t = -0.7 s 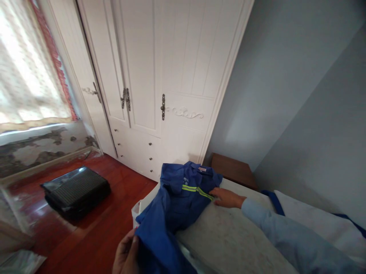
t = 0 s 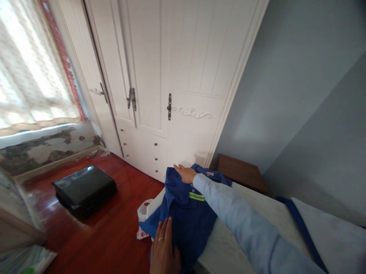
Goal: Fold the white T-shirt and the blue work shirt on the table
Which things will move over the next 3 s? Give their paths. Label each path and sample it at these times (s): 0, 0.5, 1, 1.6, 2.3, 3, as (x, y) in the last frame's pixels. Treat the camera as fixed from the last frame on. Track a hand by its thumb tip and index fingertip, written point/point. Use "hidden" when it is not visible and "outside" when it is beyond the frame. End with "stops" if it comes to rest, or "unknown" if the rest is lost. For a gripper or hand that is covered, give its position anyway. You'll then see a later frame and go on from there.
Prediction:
dark blue work shirt with logo and thin reflective stripes: (184, 209) (183, 193) (185, 202) (182, 200) (175, 198) (178, 198)
left hand: (169, 245)/(170, 220) (166, 227)/(169, 211) (164, 234)/(162, 213) (166, 214)/(156, 201) (177, 224)/(172, 207) (188, 234)/(179, 214)
right hand: (183, 180)/(174, 167) (204, 156)/(203, 154) (220, 173)/(222, 174) (195, 157)/(195, 151) (186, 170)/(191, 164) (242, 236)/(227, 222)

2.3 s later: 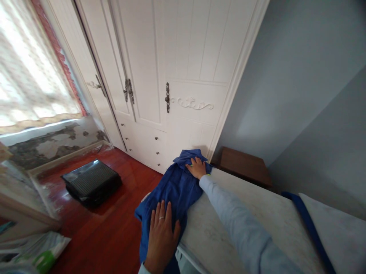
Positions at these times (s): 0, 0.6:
left hand: (174, 220)/(170, 203) (185, 231)/(176, 211)
right hand: (186, 165)/(191, 159) (242, 237)/(227, 220)

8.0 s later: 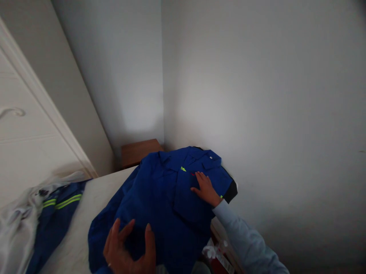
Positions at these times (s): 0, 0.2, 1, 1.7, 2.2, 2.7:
left hand: (150, 224)/(121, 219) (172, 207)/(163, 196) (181, 203)/(171, 193) (179, 204)/(171, 194) (178, 204)/(172, 194) (175, 204)/(172, 196)
right hand: (193, 190)/(195, 174) (193, 180)/(194, 175) (202, 187)/(196, 183) (181, 160)/(177, 150) (174, 164)/(172, 162) (183, 168)/(178, 158)

